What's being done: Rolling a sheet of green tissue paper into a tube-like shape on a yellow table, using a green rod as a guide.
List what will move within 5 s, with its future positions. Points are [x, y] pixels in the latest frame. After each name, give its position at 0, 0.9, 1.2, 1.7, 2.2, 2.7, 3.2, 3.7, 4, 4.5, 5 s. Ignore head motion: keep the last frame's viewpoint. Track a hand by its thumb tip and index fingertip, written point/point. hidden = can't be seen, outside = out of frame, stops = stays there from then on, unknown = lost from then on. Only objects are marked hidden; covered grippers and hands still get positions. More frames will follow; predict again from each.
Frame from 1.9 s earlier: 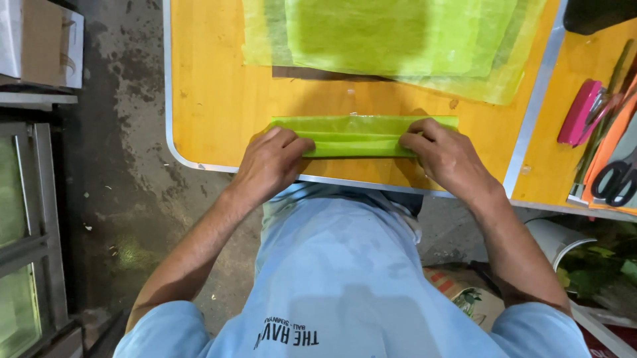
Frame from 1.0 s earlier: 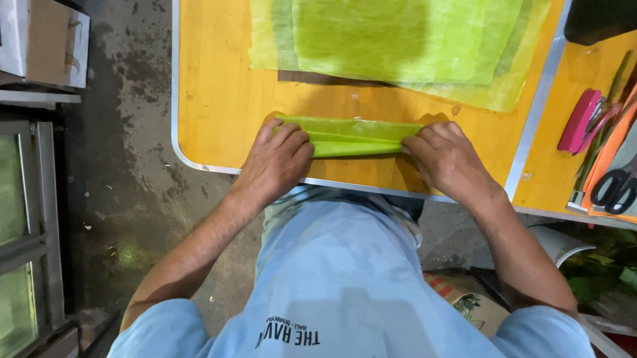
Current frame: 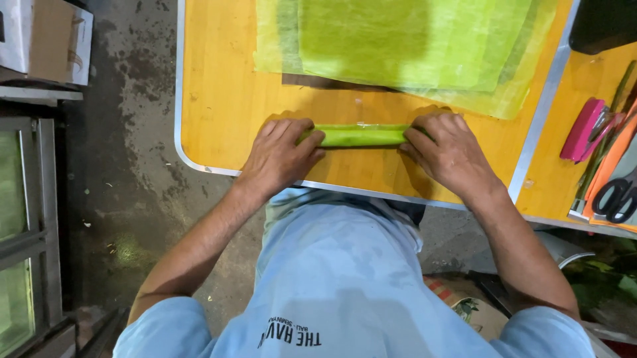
rolled green tissue paper: [362, 135] [368, 125] [371, 119] [376, 109] [384, 113] [414, 37] [414, 31] [410, 32] [409, 31] [402, 24] [399, 22]
left hand: [321, 145]/[320, 138] [354, 132]/[357, 119] [362, 127]/[367, 103] [363, 117]/[366, 95] [382, 136]/[393, 103] [397, 66]/[413, 44] [400, 73]/[406, 7] [395, 75]/[401, 10] [389, 70]/[395, 14] [393, 66]/[396, 17] [398, 68]/[405, 33]
right hand: [401, 141]/[408, 137] [385, 138]/[394, 124] [388, 116]/[397, 121] [390, 107]/[396, 111] [403, 98]/[404, 99] [398, 84]/[421, 34] [404, 76]/[406, 76] [401, 78]/[402, 80] [402, 74]/[413, 74] [400, 72]/[404, 70] [399, 67]/[409, 63]

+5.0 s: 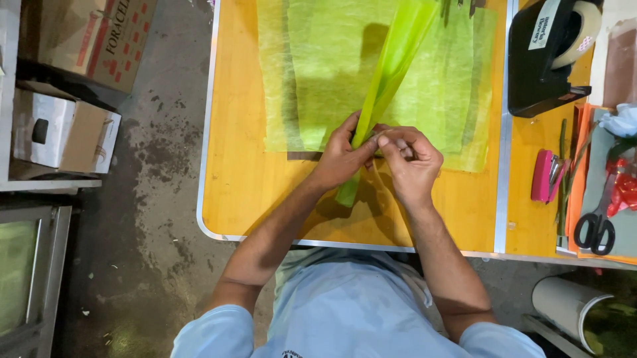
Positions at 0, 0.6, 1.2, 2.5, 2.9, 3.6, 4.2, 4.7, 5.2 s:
rolled green tissue paper: [374, 107] [375, 109] [369, 120] [342, 141] [326, 143] [359, 193] [371, 188] stops
left hand: [378, 138]/[380, 114] [383, 142]/[386, 128] [387, 137]/[396, 126] [350, 107]/[352, 126] [341, 126]/[348, 146] [348, 207]/[348, 191] [340, 195]/[337, 194] [332, 189]/[331, 187] [336, 190]/[325, 192]
right hand: [379, 138]/[386, 135] [382, 140]/[380, 126] [377, 149]/[370, 130] [353, 167]/[356, 149] [342, 191]/[347, 174] [385, 199]/[386, 198] [398, 198]/[405, 200] [405, 192]/[418, 192] [397, 194]/[404, 193]

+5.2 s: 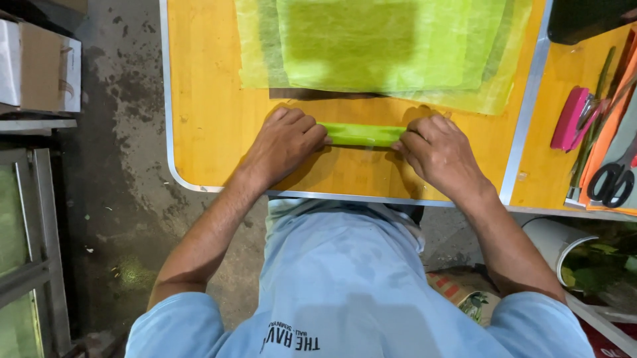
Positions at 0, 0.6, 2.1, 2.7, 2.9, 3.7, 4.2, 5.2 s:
left hand: [327, 137]/[315, 140] [318, 123]/[306, 121] [364, 139]/[368, 131] [363, 137]/[365, 131] [360, 137]/[363, 124] [362, 135]/[361, 132] [363, 137]/[360, 135] [364, 134]/[366, 125]
right hand: [398, 142]/[405, 140] [399, 131]/[410, 136] [435, 136]/[436, 124] [364, 125]/[364, 100] [367, 125]/[365, 103] [368, 122]/[367, 95] [381, 101]/[384, 82] [395, 113]/[397, 110]

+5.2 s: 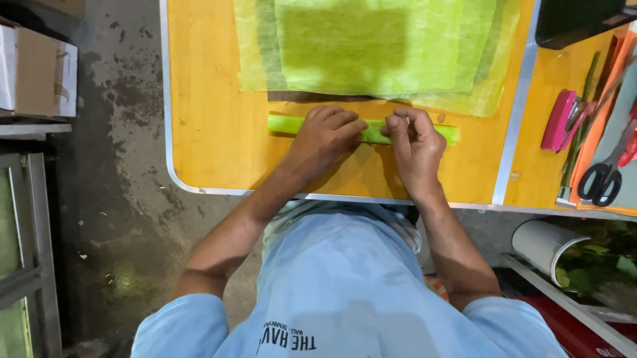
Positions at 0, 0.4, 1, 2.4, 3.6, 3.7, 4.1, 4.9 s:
rolled green tissue paper: [367, 130] [365, 132] [364, 144] [368, 140] [370, 134] stops
left hand: [363, 137]/[365, 127] [365, 141]/[362, 133] [358, 155]/[364, 151] [362, 146]/[366, 143] [365, 132]/[368, 129] [364, 131]/[367, 128] [361, 142]/[366, 137] [364, 124]/[358, 142]
right hand: [393, 116]/[395, 113] [377, 106]/[381, 104] [365, 123]/[368, 117] [364, 123]/[372, 120] [377, 142]/[379, 136] [380, 140]/[382, 134] [406, 131]/[404, 127] [378, 124]/[380, 125]

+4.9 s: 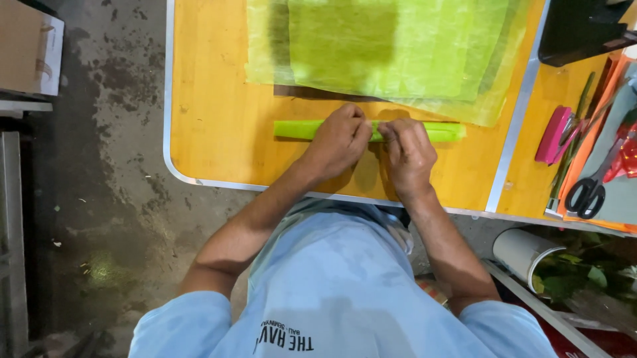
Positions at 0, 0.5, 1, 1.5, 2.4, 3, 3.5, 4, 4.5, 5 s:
rolled green tissue paper: [373, 130] [373, 130] [374, 130] [374, 131] [372, 129] [369, 126] [375, 134] [380, 134] [387, 117] [400, 93]
left hand: [368, 123]/[360, 141] [376, 121]/[373, 125] [373, 109]/[368, 123] [377, 120]/[374, 119] [369, 105]/[366, 97] [367, 132]/[354, 117] [378, 139]/[365, 134] [376, 142]/[386, 93] [389, 123]/[401, 106] [380, 126]/[381, 112]
right hand: [382, 124]/[384, 126] [376, 132]/[375, 132] [368, 145]/[366, 138] [369, 145]/[367, 135] [377, 154]/[379, 142] [381, 133]/[386, 130] [389, 144]/[390, 137] [397, 137]/[388, 124] [390, 127]/[394, 126] [409, 123]/[401, 118]

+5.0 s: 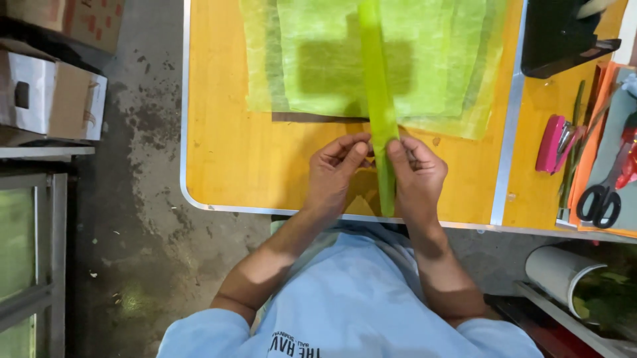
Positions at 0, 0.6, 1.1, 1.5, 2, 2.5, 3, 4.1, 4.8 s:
rolled green tissue paper: [381, 114] [373, 129] [361, 129] [360, 129] [347, 123] [352, 124] [376, 117] [391, 136] [411, 137]
left hand: [366, 145]/[368, 133] [355, 145]/[355, 137] [343, 146]/[342, 142] [358, 142]/[358, 129] [365, 151]/[367, 134] [349, 150]/[338, 109] [359, 164]/[355, 117] [364, 193]/[341, 189] [346, 235]/[347, 196]
right hand: [391, 140]/[385, 137] [385, 149]/[375, 140] [374, 153]/[374, 134] [371, 155]/[373, 141] [342, 167]/[354, 152] [352, 147]/[381, 97] [368, 135]/[407, 96] [440, 67]/[442, 82] [469, 28]/[464, 42]

